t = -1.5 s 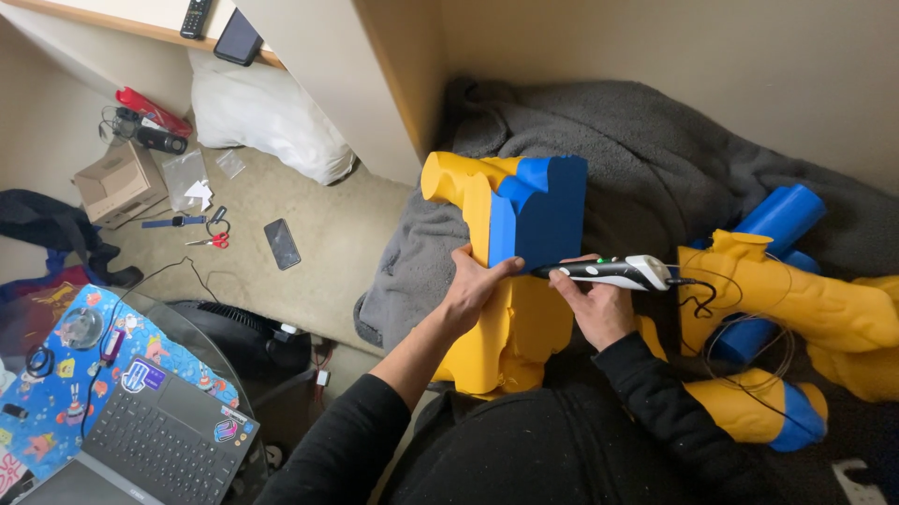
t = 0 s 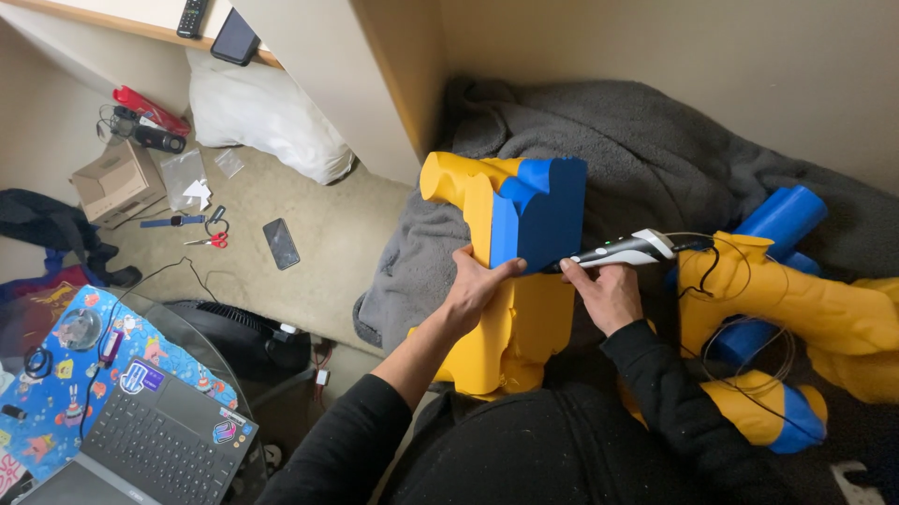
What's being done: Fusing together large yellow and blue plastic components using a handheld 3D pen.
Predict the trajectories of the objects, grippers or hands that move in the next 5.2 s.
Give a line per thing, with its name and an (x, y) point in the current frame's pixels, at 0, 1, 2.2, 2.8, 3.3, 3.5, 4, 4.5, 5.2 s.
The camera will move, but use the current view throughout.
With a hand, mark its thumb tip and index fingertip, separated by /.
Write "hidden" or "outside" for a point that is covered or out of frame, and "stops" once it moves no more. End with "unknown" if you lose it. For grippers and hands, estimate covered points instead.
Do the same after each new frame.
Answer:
black and white 3D pen: (615, 252) (604, 303) (618, 284) (634, 214) stops
large yellow and blue plastic figure assembly: (508, 274) (509, 274) (511, 277) (515, 272) (512, 263) (536, 263) (564, 278) (576, 289) (571, 264)
left hand: (522, 263)/(477, 247) (521, 263)/(478, 248) (524, 264)/(479, 248) (529, 260)/(483, 245) (553, 263)/(501, 238) (555, 270)/(523, 243) (596, 343)/(602, 321) (585, 357)/(604, 329) (419, 256)/(399, 218)
right hand: (564, 265)/(569, 274) (553, 294)/(567, 281) (573, 280)/(576, 275) (605, 235)/(608, 247) (568, 254)/(575, 252) (565, 244)/(570, 244) (550, 267)/(546, 269) (582, 317)/(567, 318) (591, 238)/(561, 249)

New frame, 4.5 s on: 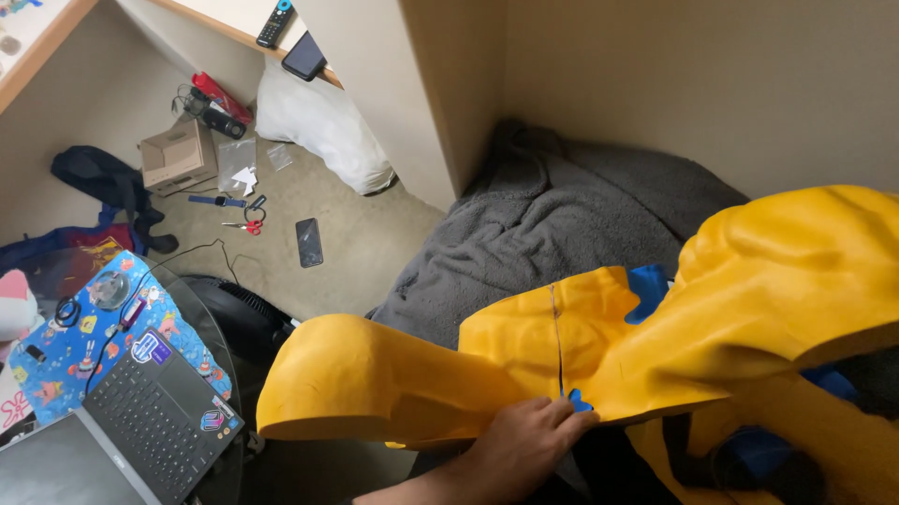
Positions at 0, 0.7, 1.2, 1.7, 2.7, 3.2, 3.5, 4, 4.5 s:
black and white 3D pen: (648, 284) (648, 284) (648, 284) (648, 284) (650, 282) (647, 273) (653, 266) (638, 304) (623, 320)
large yellow and blue plastic figure assembly: (576, 358) (579, 326) (549, 288) (540, 297) stops
left hand: (566, 444)/(592, 418) (415, 298)/(406, 251) (501, 276)/(508, 256) (505, 310)/(473, 276) (510, 310)/(503, 293) (505, 306)/(496, 295) (503, 310)/(486, 301) (513, 315)/(498, 302) (486, 367)/(460, 341)
right hand: (581, 383)/(566, 378) (604, 304)/(572, 306) (642, 245)/(593, 249) (592, 282)/(574, 282) (627, 284)/(641, 295) (624, 278)/(629, 276) (634, 269)/(635, 269) (608, 302)/(619, 290) (591, 319)/(597, 306)

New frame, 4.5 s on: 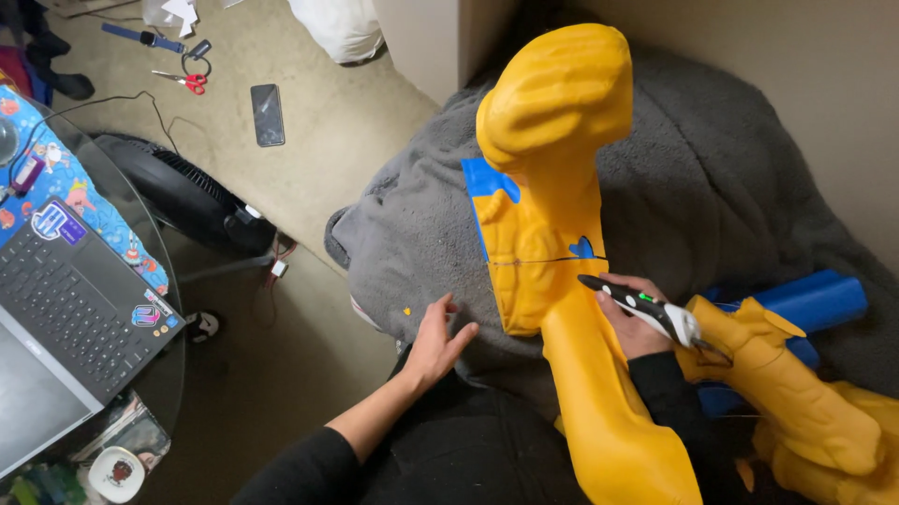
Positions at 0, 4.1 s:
black and white 3D pen: (643, 306) (634, 286)
right hand: (600, 295)/(611, 281) (586, 282)/(593, 265)

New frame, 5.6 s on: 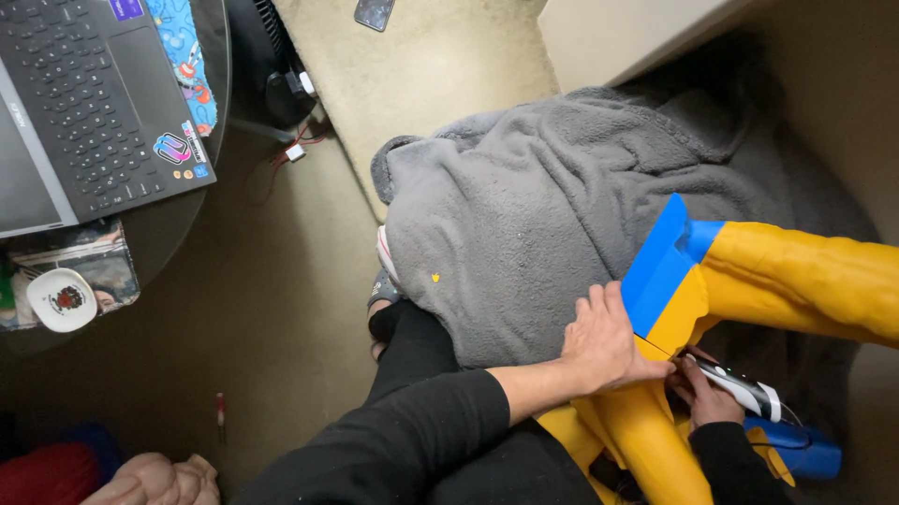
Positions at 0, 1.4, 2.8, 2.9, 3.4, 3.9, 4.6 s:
large yellow and blue plastic figure assembly: (674, 316) (647, 308) (613, 315) (613, 316) (611, 326) (624, 330) (631, 329)
left hand: (669, 372)/(615, 287) (615, 334)/(592, 267) (595, 330)/(576, 261) (590, 328)/(574, 261) (596, 327)/(583, 290) (612, 353)/(595, 306) (635, 404)/(606, 298)
right hand: (690, 362)/(687, 350) (670, 342)/(670, 349) (644, 335)/(655, 358) (642, 337)/(655, 358) (644, 350)/(654, 358) (649, 352)/(652, 353) (648, 342)/(651, 355)

